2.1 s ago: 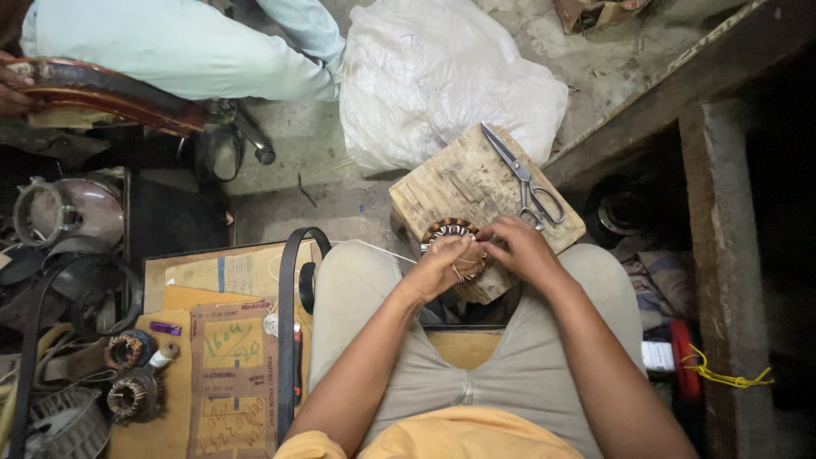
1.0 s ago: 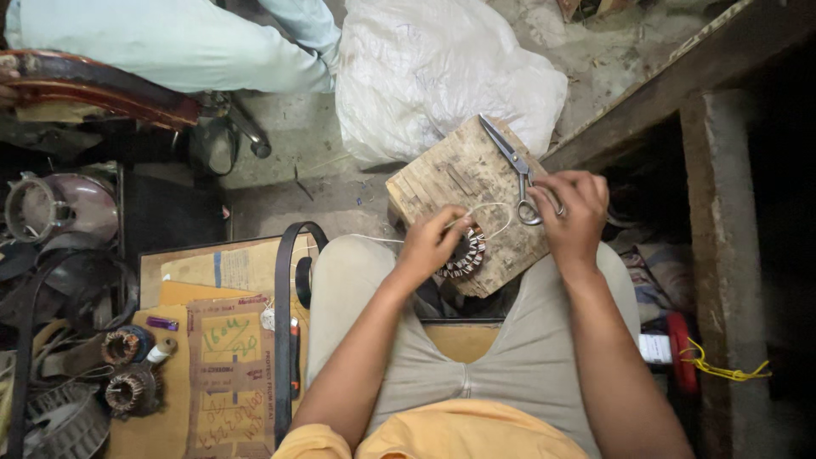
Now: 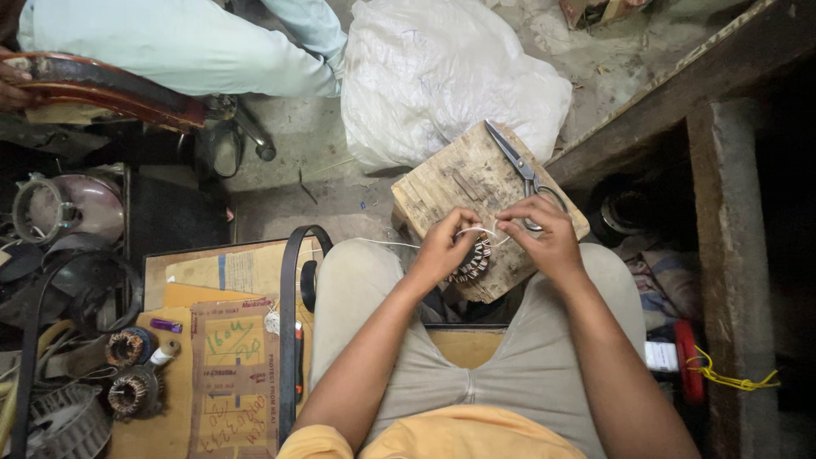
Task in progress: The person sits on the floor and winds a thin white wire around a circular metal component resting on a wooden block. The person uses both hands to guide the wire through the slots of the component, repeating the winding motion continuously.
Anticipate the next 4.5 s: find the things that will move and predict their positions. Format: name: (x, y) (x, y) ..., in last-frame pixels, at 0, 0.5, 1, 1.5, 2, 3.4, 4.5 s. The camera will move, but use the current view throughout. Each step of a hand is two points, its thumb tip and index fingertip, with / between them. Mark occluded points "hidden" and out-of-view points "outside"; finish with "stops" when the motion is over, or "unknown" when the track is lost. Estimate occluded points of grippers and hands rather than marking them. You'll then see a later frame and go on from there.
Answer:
thin white string: (482, 229) (475, 229) (473, 228) (484, 228) (480, 224) (526, 199) (536, 213)
right hand: (501, 227)/(502, 216) (488, 236)/(489, 228) (489, 238)/(490, 229) (503, 224)/(504, 213) (484, 252)/(487, 242) (606, 188)/(606, 166) (613, 184)/(617, 197)

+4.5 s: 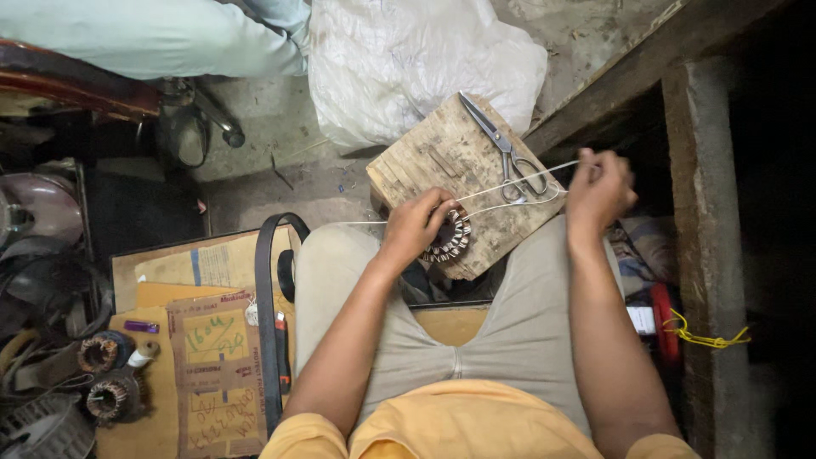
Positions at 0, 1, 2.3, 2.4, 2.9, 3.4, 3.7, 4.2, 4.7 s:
thin white string: (510, 184) (504, 183) (501, 178) (504, 179) (465, 215) stops
right hand: (585, 151)/(589, 163) (556, 163)/(553, 161) (459, 206)/(456, 189) (457, 208)/(458, 194) (471, 201)/(473, 194) (477, 203)/(479, 195) stops

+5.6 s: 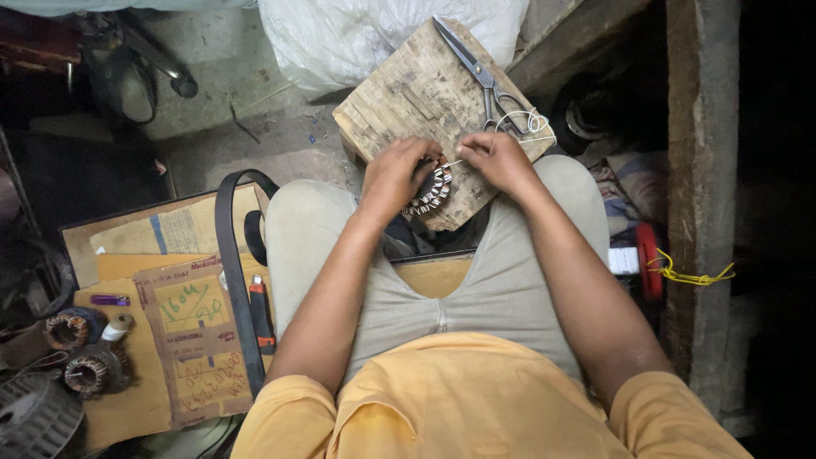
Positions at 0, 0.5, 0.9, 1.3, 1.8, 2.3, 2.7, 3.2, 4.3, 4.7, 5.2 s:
thin white string: (454, 162) (453, 158) (450, 155) (387, 175) (383, 202) (455, 163) (445, 152) (345, 169) (352, 183) (422, 168) (415, 180)
left hand: (434, 165)/(436, 150) (433, 162)/(436, 146) (434, 162)/(438, 157) (231, 178)/(233, 174) (172, 214)/(158, 201) (419, 169)/(424, 163) (391, 153)/(393, 153) (158, 161)/(153, 160) (416, 167)/(420, 156) (395, 167)/(402, 185) (394, 163)/(386, 188)
right hand: (459, 152)/(459, 146) (455, 148)/(455, 140) (454, 156)/(456, 144) (492, 146)/(482, 157) (467, 164)/(455, 129) (521, 103)/(462, 120) (484, 126)/(476, 120) (460, 150)/(460, 143) (460, 162)/(460, 150) stops

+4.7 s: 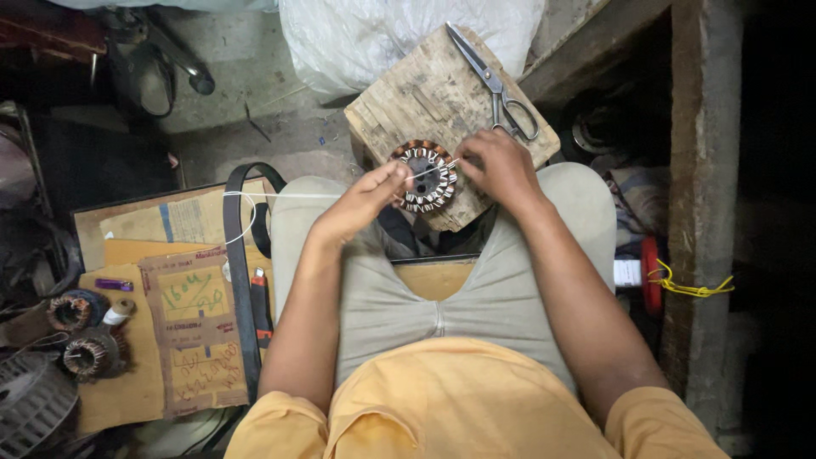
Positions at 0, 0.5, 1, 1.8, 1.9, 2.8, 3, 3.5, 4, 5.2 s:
thin white string: (427, 171) (420, 183) (426, 174) (347, 193) (349, 191) (484, 138) (505, 132) (469, 150) (496, 140) (465, 157)
left hand: (400, 169)/(406, 187) (399, 165)/(390, 189) (393, 176)/(384, 185) (448, 175)/(412, 184) (455, 170)/(419, 172) (427, 143)/(423, 141) (445, 144)/(441, 141) (441, 158)/(435, 155) (430, 154)/(426, 154) (440, 171)/(441, 161)
right hand: (462, 162)/(463, 153) (460, 163)/(462, 154) (455, 164)/(453, 153) (450, 171)/(450, 159) (453, 174)/(450, 158) (594, 112)/(633, 87) (465, 146)/(460, 144) (499, 119)/(490, 105) (606, 83)/(596, 115) (473, 142)/(472, 133)

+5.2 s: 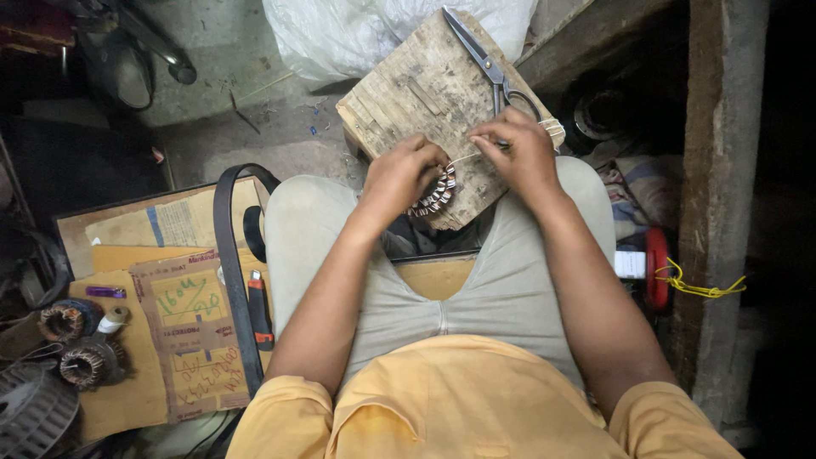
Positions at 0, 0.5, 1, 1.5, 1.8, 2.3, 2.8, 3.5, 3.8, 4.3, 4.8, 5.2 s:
thin white string: (467, 157) (468, 157) (460, 161) (462, 161) (461, 160) (454, 161) (453, 158) (356, 187) (431, 170) (430, 170) (449, 165) (448, 168)
left hand: (441, 172)/(441, 161) (445, 173)/(455, 163) (432, 173)/(440, 159) (434, 173)/(441, 161) (434, 174)/(440, 162) (436, 177)/(443, 170) (436, 180)/(437, 168) (77, 242)/(58, 236) (390, 159)/(382, 140) (369, 157)/(365, 152) (408, 171)/(411, 164) (421, 190)/(418, 172)
right hand: (474, 141)/(474, 132) (471, 145)/(473, 136) (469, 148)/(469, 142) (471, 149)/(472, 142) (468, 149)/(468, 143) (458, 161)/(458, 155) (455, 156)/(459, 153) (497, 151)/(485, 159) (477, 167)/(466, 151) (516, 117)/(485, 109) (499, 132)/(477, 119) (491, 138)/(470, 123)

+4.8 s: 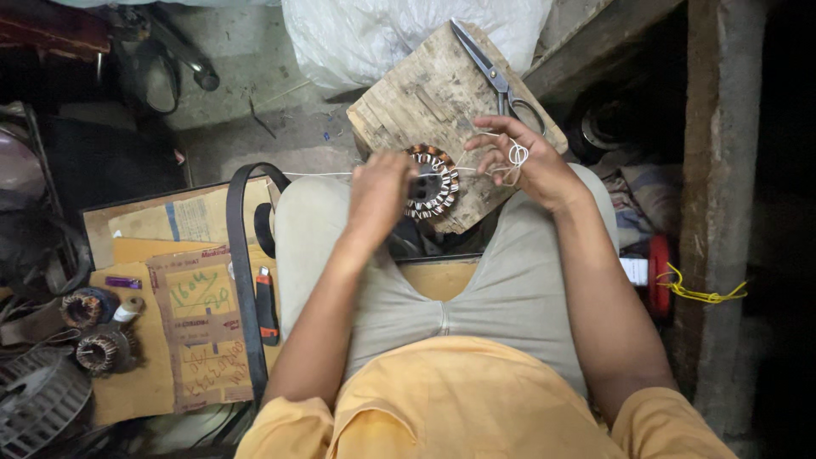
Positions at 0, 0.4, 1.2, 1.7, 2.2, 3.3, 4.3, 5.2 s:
thin white string: (449, 170) (448, 172) (355, 179) (339, 195) (361, 198) (449, 172) (451, 178) (458, 144)
left hand: (408, 175)/(412, 168) (421, 193)/(418, 176) (194, 200)/(193, 193) (16, 282)/(20, 274) (434, 189)/(427, 176) (414, 171)/(409, 170) (410, 191)/(399, 202) (439, 147)/(430, 145)
right hand: (499, 137)/(477, 124) (491, 143)/(471, 128) (475, 172)/(462, 159) (526, 113)/(517, 107) (497, 143)/(490, 132) (466, 176)/(468, 165) (511, 174)/(510, 176) (486, 153)/(479, 154)

